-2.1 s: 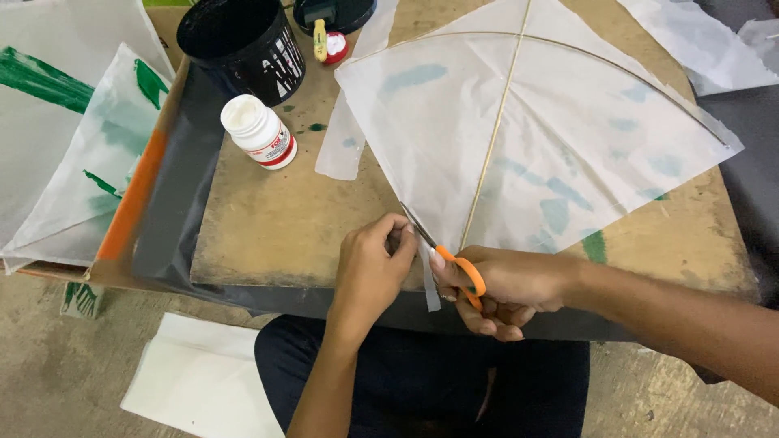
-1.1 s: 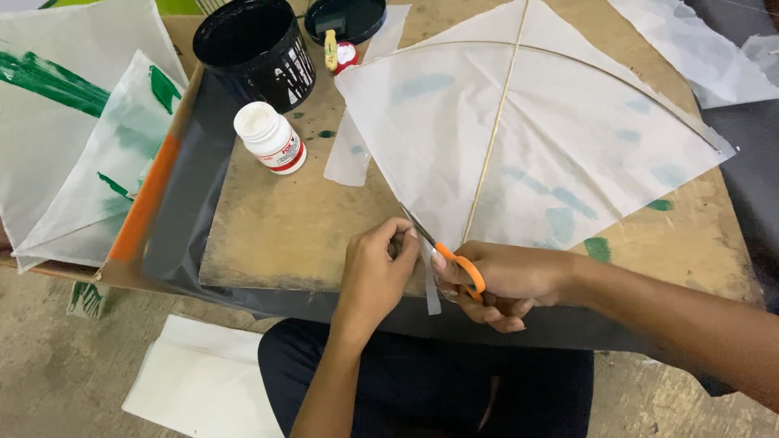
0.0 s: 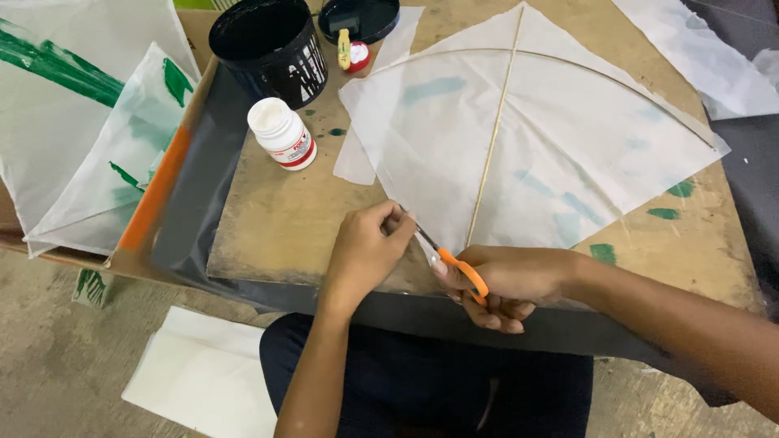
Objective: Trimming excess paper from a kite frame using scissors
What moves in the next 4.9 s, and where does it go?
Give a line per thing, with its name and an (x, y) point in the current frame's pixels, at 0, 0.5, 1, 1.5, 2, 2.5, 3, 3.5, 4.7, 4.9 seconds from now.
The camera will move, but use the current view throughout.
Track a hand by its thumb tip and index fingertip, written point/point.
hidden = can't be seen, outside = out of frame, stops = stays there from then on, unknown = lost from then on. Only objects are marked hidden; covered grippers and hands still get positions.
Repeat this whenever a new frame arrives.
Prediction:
orange-handled scissors: (447, 257) (499, 303) (480, 259) (462, 273) (468, 285) (495, 275) (480, 297) (504, 333) (459, 172) (480, 174)
white paper kite with bamboo frame: (506, 129) (498, 142) (495, 147) (491, 146) (488, 152) (492, 170) (485, 191) (485, 190) (491, 173) (491, 167)
left hand: (410, 221)/(406, 235) (383, 233)/(383, 231) (401, 243)/(392, 249) (397, 254)/(403, 235) (409, 261)/(411, 240) (443, 292)/(436, 284) (442, 302)/(421, 323) (446, 309)/(442, 326) (440, 297)/(438, 292) (433, 302)/(438, 283)
right hand: (426, 269)/(458, 305) (499, 335)/(547, 346) (491, 253)/(488, 309) (450, 269)/(479, 327) (461, 283)/(485, 337) (506, 302)/(501, 323) (507, 323)/(481, 339) (532, 360)/(499, 372) (451, 191)/(439, 218) (484, 200)/(461, 215)

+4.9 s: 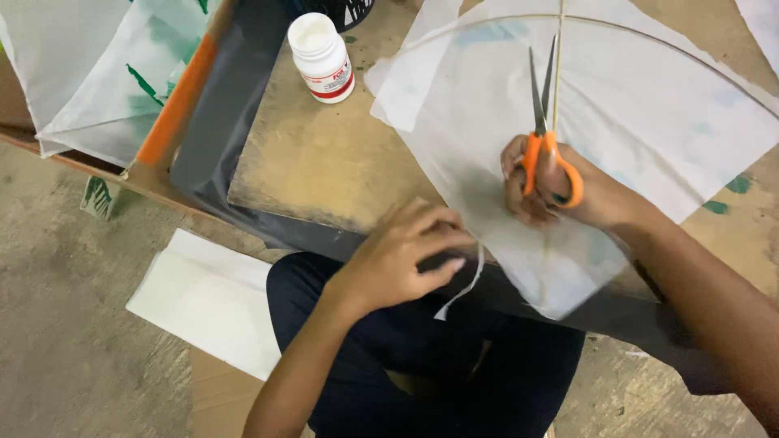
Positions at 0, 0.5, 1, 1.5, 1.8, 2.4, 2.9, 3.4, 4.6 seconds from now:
orange-handled scissors: (543, 137) (676, 112) (745, 158) (763, 149) (745, 159) (734, 158) (774, 130) (697, 104) outside
white paper kite with bamboo frame: (560, 131) (577, 131) (621, 150) (622, 153) (621, 154) (618, 151) (597, 137) (578, 226) (521, 107)
left hand: (462, 264)/(471, 246) (491, 260)/(484, 194) (548, 278)/(557, 203) (488, 131)/(458, 96) (454, 133)/(461, 104) (453, 147)/(450, 140) (436, 144)/(423, 145) (519, 275)/(523, 233) (618, 243)/(635, 181)
right hand: (547, 166)/(507, 180) (679, 121)/(618, 146) (719, 171)/(679, 174) (714, 143)/(699, 159) (685, 162)/(689, 166) (671, 163)/(683, 162) (712, 127)/(706, 139) (651, 111)/(636, 115) outside/(737, 179)

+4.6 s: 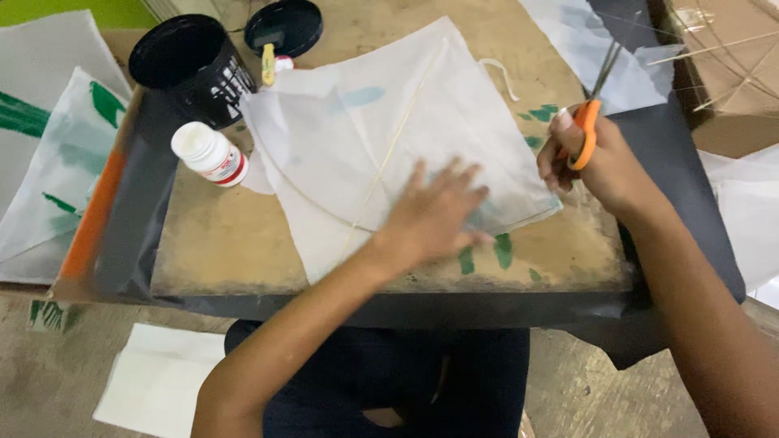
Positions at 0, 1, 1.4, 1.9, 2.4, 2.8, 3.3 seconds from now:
orange-handled scissors: (592, 106) (616, 224) (604, 223) (599, 243) (592, 231) (579, 212) (565, 201)
white paper kite with bamboo frame: (387, 148) (388, 159) (389, 155) (396, 151) (397, 151) (394, 159) (391, 165)
left hand: (487, 243)/(486, 190) (527, 223)/(517, 215) (524, 203)/(522, 221) (536, 209)/(529, 210) (539, 219)/(529, 211) (532, 229)/(525, 223) (527, 237)/(522, 230)
right hand: (552, 111)/(545, 175) (612, 223)/(590, 281) (614, 220)/(584, 264) (612, 237)/(583, 294) (587, 235)/(580, 288) (574, 209)/(579, 267) (550, 204)/(575, 261)

